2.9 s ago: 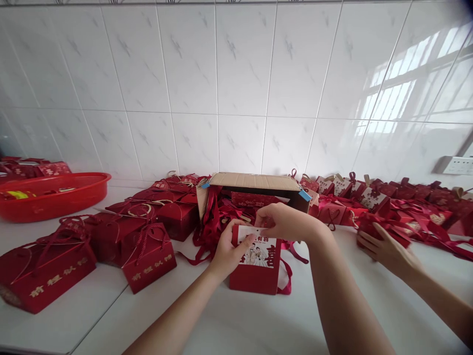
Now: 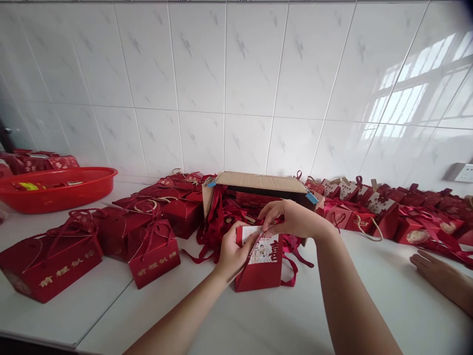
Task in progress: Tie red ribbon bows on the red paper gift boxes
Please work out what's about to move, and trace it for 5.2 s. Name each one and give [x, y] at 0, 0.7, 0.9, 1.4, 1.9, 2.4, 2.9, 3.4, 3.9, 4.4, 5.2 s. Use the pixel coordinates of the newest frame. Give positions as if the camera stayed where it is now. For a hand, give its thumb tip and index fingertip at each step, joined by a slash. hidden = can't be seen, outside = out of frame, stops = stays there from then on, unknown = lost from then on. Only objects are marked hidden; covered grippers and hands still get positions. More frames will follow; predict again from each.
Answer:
red gift box with white illustrated flap: [259, 259] [259, 260] [259, 262] [259, 262] [259, 264] [256, 260] [262, 263] [265, 263] [267, 265] [267, 261] [264, 262]
dark red leather strap: [249, 250] [254, 234] [242, 252] [241, 254] [239, 229] [234, 231] [242, 263] [251, 244] [236, 278] [247, 230] [251, 244]
left hand: [258, 232]/[253, 232] [259, 236]/[254, 235] [261, 237]/[254, 234] [262, 237]/[254, 236] [258, 236]/[254, 235] [253, 233]/[251, 232] [259, 244]/[257, 242] [262, 251]/[263, 244] [253, 239]/[257, 232] [250, 233]/[250, 228] [258, 240]/[257, 239]
right hand: [266, 233]/[264, 236] [267, 232]/[266, 233] [268, 233]/[267, 235] [267, 233]/[266, 237] [267, 230]/[267, 232] [262, 230]/[259, 233] [271, 243]/[269, 242] [272, 244]/[282, 234] [272, 253]/[284, 257] [266, 252]/[277, 253] [263, 257]/[273, 257]

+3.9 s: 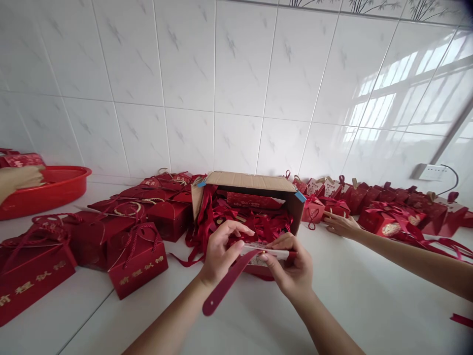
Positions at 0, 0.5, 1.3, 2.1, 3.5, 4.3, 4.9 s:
dark red leather strap: [229, 280] [239, 230] [244, 244] [244, 241] [247, 243] [247, 244] [245, 251]
left hand: [246, 239]/[249, 232] [242, 233]/[242, 228] [251, 240]/[249, 239] [251, 236]/[257, 244] [251, 239]/[257, 246] [251, 239]/[252, 251] [252, 252]/[256, 254]
right hand: [265, 252]/[276, 255] [259, 251]/[269, 252] [255, 256]/[266, 256] [256, 256]/[266, 255] [259, 259]/[269, 257] stops

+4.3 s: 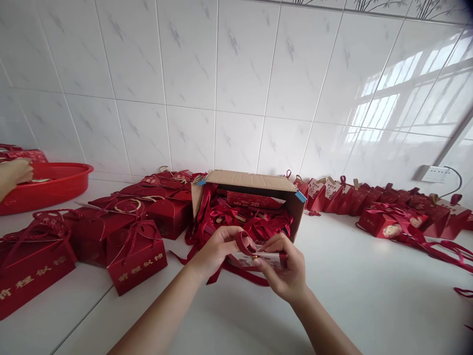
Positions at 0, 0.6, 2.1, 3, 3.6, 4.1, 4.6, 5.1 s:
red gift box with white illustrated flap: [253, 263] [257, 263] [256, 259] [256, 247] [323, 221] [321, 214] [322, 207] [322, 207]
dark red leather strap: [245, 243] [243, 250] [246, 241] [248, 225] hidden hidden hidden hidden
left hand: [250, 238]/[251, 250] [250, 251]/[255, 253] [255, 245]/[247, 224] [252, 245]/[246, 225] [257, 249]/[248, 225] [256, 250]/[249, 225] [267, 278]/[275, 254] [270, 291]/[275, 280]
right hand: [257, 258]/[268, 257] [258, 256]/[268, 255] [260, 247]/[262, 248] [268, 261]/[271, 238] [321, 228]/[337, 230] [317, 231]/[320, 227] [308, 241]/[305, 236] [305, 242]/[304, 237]

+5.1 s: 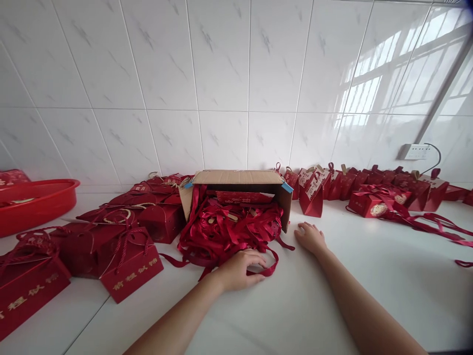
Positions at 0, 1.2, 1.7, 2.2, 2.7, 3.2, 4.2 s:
cardboard box of ribbons: [236, 203] [236, 203] [245, 190] [240, 192] stops
red strap with flower-shaped end: hidden hidden [280, 247] [280, 247] [268, 253] [284, 234] [297, 233]
right hand: [298, 231]/[297, 226] [283, 222]/[278, 224] [285, 215]/[279, 208] [279, 235]/[271, 230] [261, 261]/[257, 261] [279, 225]/[278, 230] [295, 217]/[296, 219]

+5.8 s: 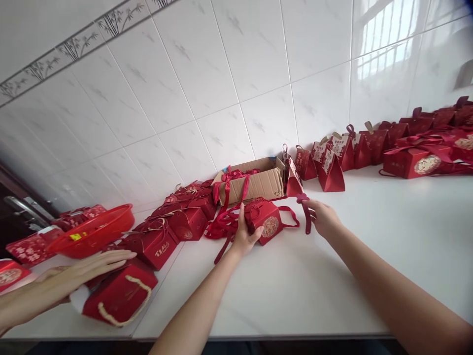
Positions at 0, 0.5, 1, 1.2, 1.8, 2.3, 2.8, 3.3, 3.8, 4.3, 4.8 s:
red strap with flower-shaped end: [306, 211] [302, 210] [295, 209] [295, 209] [295, 209] [295, 209] [295, 209] [295, 209] [295, 209] [295, 209] hidden
red hexagonal gift box with gold emblem: [239, 240] [252, 218] [252, 218] [252, 218] [252, 218] [251, 224] [252, 229] [253, 229] [253, 223] [252, 219] [252, 219]
red satin ribbon: [288, 216] [288, 216] [288, 216] [288, 216] [288, 216] [288, 216] [288, 216] [288, 216] [288, 216] [288, 216] [276, 220]
right hand: [302, 202]/[303, 201] [301, 203]/[303, 200] [300, 199]/[306, 188] [273, 229]/[288, 191] [256, 217]/[280, 184] [251, 234]/[261, 196] [251, 234]/[256, 210] [252, 232]/[256, 210] [251, 229]/[258, 201] [274, 208]/[270, 201] [286, 213]/[276, 213]

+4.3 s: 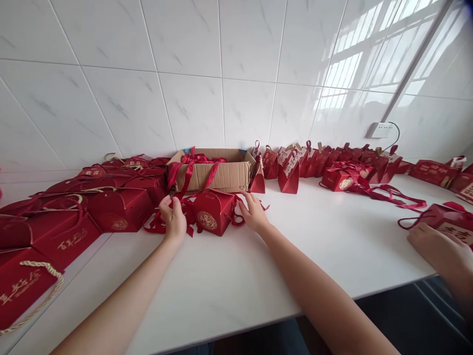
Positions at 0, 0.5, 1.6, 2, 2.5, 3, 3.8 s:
red hexagonal gift box with gold emblem: [214, 211] [214, 211] [215, 212] [208, 217] [204, 213] [197, 216] [197, 216]
red satin ribbon: [238, 213] [235, 216] [216, 210] [188, 222] [200, 213] [204, 214] [185, 248]
left hand: [176, 198]/[172, 196] [192, 207]/[186, 200] [208, 216]/[201, 196] [212, 219]/[216, 205] [203, 214]/[207, 220] [197, 209]/[195, 224] [147, 231]/[172, 231]
right hand: [240, 203]/[237, 195] [249, 209]/[239, 208] [241, 192]/[246, 195] [222, 212]/[226, 209] [237, 202]/[238, 191] [257, 192]/[259, 191] [252, 191]/[253, 195]

